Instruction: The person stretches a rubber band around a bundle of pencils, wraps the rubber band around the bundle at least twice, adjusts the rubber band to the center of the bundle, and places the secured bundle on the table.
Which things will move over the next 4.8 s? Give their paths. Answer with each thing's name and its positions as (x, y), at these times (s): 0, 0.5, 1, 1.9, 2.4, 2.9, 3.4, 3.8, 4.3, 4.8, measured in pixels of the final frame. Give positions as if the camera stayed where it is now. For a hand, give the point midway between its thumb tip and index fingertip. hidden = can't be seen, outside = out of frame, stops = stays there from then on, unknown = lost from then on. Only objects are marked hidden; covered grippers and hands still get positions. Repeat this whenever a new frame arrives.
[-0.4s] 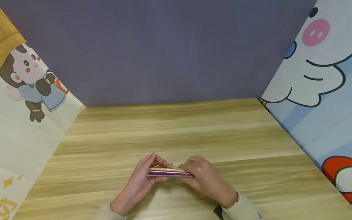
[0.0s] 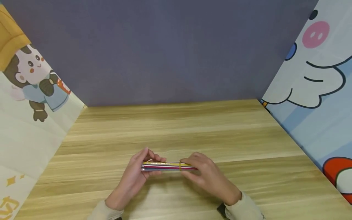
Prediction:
left hand: (152, 155) (157, 156) (157, 157) (159, 158) (154, 156) (151, 151) (153, 150) (152, 151) (166, 164) (162, 167)
right hand: (181, 171) (179, 174) (184, 172) (183, 173) (180, 171) (175, 168) (175, 165) (177, 165) (187, 165) (195, 165)

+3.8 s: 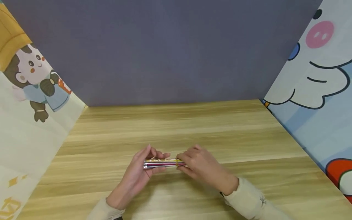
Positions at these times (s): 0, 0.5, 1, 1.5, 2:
bundle of colored pencils with rubber band: (171, 163) (176, 163) (177, 163) (180, 163) (178, 160)
left hand: (154, 152) (168, 165) (164, 168) (165, 169) (162, 165)
right hand: (179, 166) (189, 166) (198, 166) (200, 163) (200, 161)

